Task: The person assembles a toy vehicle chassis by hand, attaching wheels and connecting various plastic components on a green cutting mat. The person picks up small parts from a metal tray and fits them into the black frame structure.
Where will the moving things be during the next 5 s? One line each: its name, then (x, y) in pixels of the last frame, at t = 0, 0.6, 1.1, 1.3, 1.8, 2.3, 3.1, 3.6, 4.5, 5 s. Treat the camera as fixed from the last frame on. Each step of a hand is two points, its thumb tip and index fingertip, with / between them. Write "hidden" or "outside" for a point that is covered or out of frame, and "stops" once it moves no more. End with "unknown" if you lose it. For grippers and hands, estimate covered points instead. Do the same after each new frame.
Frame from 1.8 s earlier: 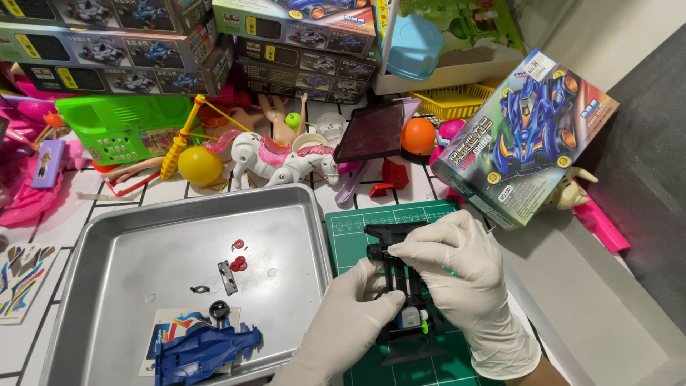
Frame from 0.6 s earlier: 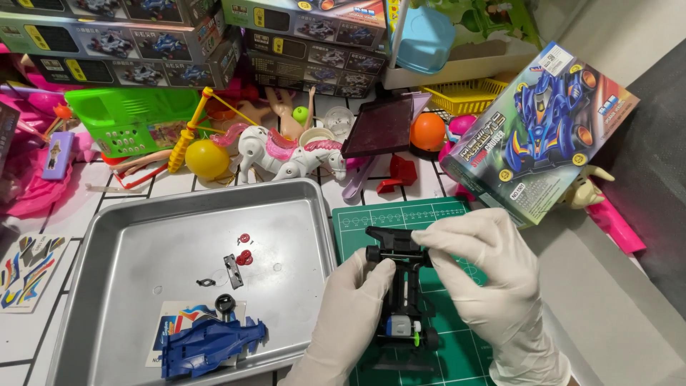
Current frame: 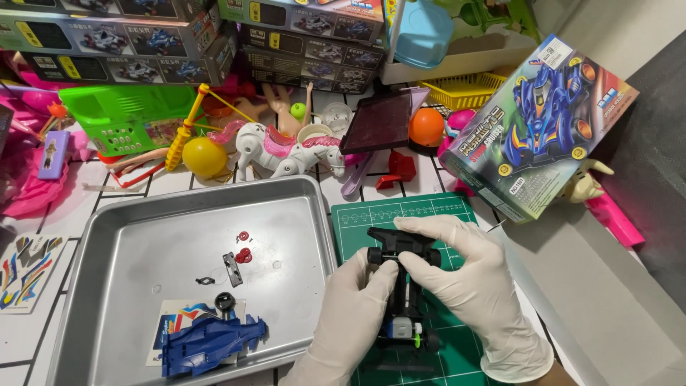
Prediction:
left hand: (392, 264)/(388, 284) (391, 265)/(385, 286) (384, 269)/(395, 278) (391, 269)/(403, 262) (391, 269)/(401, 266) (379, 264)/(388, 261) (376, 265)/(392, 275) (387, 270)/(397, 256) (381, 263)/(384, 261) (389, 268)/(391, 266)
right hand: (405, 253)/(400, 222) (399, 260)/(393, 231) (403, 260)/(389, 234) (406, 259)/(392, 233) (399, 266)/(389, 236) (400, 265)/(393, 258) (415, 261)/(417, 270) (413, 270)/(424, 280) (433, 255)/(428, 241) (405, 269)/(398, 238)

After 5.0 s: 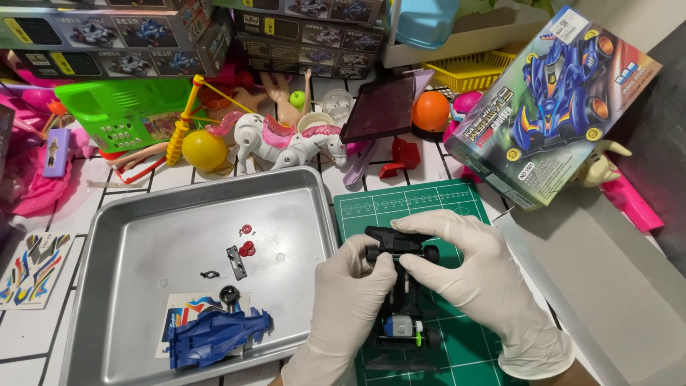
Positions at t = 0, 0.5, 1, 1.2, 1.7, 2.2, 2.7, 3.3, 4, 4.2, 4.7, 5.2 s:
black toy car chassis: (401, 295) (404, 296) (403, 296) (399, 298) (380, 286) (384, 285) (391, 291) (395, 292) (410, 305) (413, 308) (421, 317) (414, 313)
left hand: (389, 258)/(391, 256) (391, 258)/(393, 256) (389, 258)/(394, 255) (384, 256)/(385, 256) (360, 243)/(363, 242) (366, 247)/(368, 242) (374, 252)/(378, 248) (378, 250)/(378, 249) (396, 274)/(403, 262) (401, 278)/(409, 259) (408, 284)/(416, 267) (401, 278)/(406, 265)
right hand: (405, 259)/(398, 228) (402, 257)/(393, 225) (409, 248)/(395, 225) (431, 231)/(416, 209) (430, 246)/(420, 234) (423, 249)/(420, 246) (417, 247)/(415, 229) (425, 261)/(427, 243) (438, 270)/(401, 274) (422, 272)/(394, 282) (452, 283)/(419, 296) (438, 277)/(393, 277)

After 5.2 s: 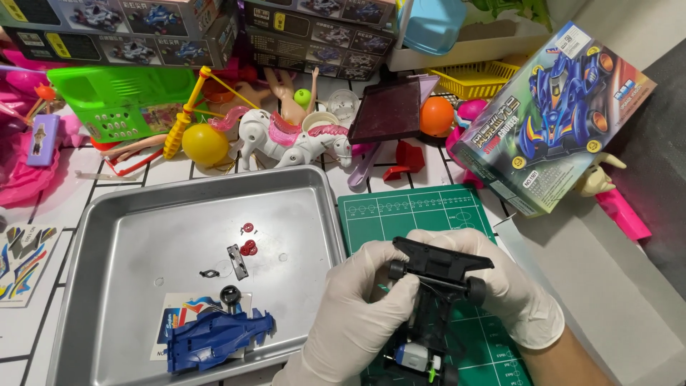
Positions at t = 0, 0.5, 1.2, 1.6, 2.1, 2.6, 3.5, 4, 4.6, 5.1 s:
black toy car chassis: (428, 313) (415, 301) (285, 241) (266, 225) (295, 230) (392, 284) (386, 281) stops
tiny green gear: hidden (493, 239) (426, 209) hidden hidden hidden hidden hidden hidden hidden
left hand: (412, 279)/(417, 266) (397, 270)/(399, 258) (256, 205)/(244, 191) (240, 192)/(230, 182) (272, 194)/(270, 188) (378, 248)/(381, 241) (375, 244)/(376, 233) stops
right hand: (461, 277)/(405, 277) (493, 239)/(492, 238) (442, 222)/(430, 208) (346, 234)/(339, 222) (350, 215)/(346, 209) (442, 235)/(434, 229) (408, 239)/(392, 233) (392, 233)/(377, 233) (405, 225)/(382, 234) (406, 228)/(390, 241)

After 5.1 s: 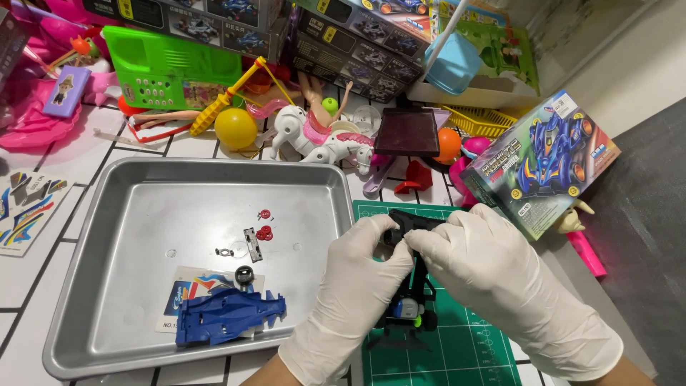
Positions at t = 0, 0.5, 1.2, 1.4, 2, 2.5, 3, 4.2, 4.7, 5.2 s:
black toy car chassis: (408, 278) (411, 282) (413, 289) (414, 292) (412, 302) (412, 307) (413, 310) (417, 317) (419, 319) (418, 324)
left hand: (402, 243)/(402, 232) (403, 244)/(409, 241) (405, 252)/(402, 260) (407, 254)/(402, 263) (408, 265)/(398, 273) (408, 273)/(393, 278) (411, 278)/(407, 285) (427, 278)/(429, 271) (419, 283)/(395, 283) (422, 289)/(417, 295)
right hand: (437, 228)/(422, 238) (434, 243)/(421, 236) (431, 257)/(422, 255) (433, 256)/(432, 256) (444, 268)/(435, 270) (464, 262)/(443, 279) (451, 270)/(442, 282) (443, 289)/(435, 285) (458, 281)/(455, 291) (452, 296)/(444, 298)

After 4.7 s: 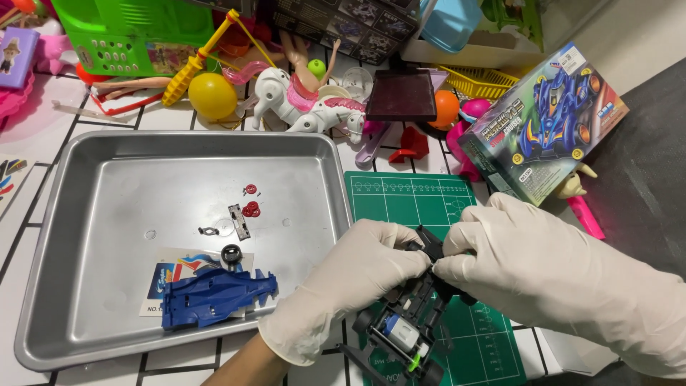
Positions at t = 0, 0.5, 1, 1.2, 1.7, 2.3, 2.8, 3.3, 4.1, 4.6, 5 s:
left hand: (419, 265)/(392, 267) (422, 272)/(416, 278) (421, 271)/(410, 279) (419, 269)/(404, 276) (421, 266)/(406, 275) (422, 258)/(415, 269) (426, 252)/(432, 258) (428, 258)/(428, 265) (432, 257)/(433, 264) (426, 258)/(419, 271) (423, 258)/(412, 272)
right hand: (459, 260)/(456, 270) (454, 277)/(445, 279) (454, 281)/(459, 286) (448, 282)/(452, 282) (456, 269)/(463, 269) (453, 268)/(463, 271) (449, 267)/(445, 261) (478, 251)/(467, 270) (480, 271)/(452, 262) (485, 256)/(451, 262) (482, 247)/(454, 263)

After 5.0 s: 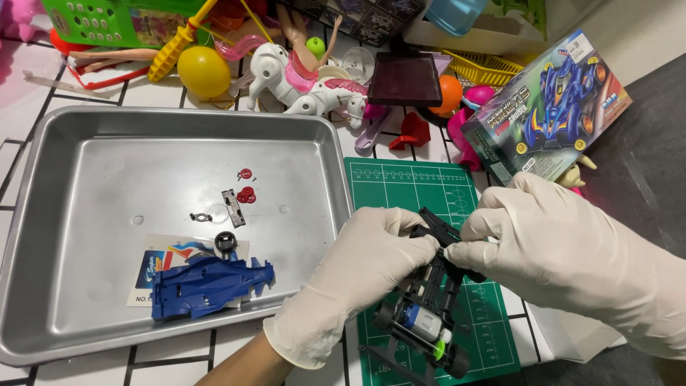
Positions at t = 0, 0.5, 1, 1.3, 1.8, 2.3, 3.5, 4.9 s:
black toy car chassis: (433, 288) (431, 292) (438, 304) (442, 307) (442, 309) (441, 309) (445, 298) (438, 292)
left hand: (428, 246)/(416, 261) (431, 247)/(420, 262) (446, 259)/(445, 264) (446, 262)/(432, 271) (446, 264)/(425, 274) (444, 262)/(432, 276) (450, 259)/(455, 265) (442, 253)/(451, 251)
right hand: (486, 236)/(456, 252) (477, 242)/(448, 256) (465, 275)/(460, 275) (475, 280)/(462, 275) (470, 276)/(466, 272) (466, 274)/(459, 277) (539, 252)/(550, 266) (500, 264)/(485, 253)

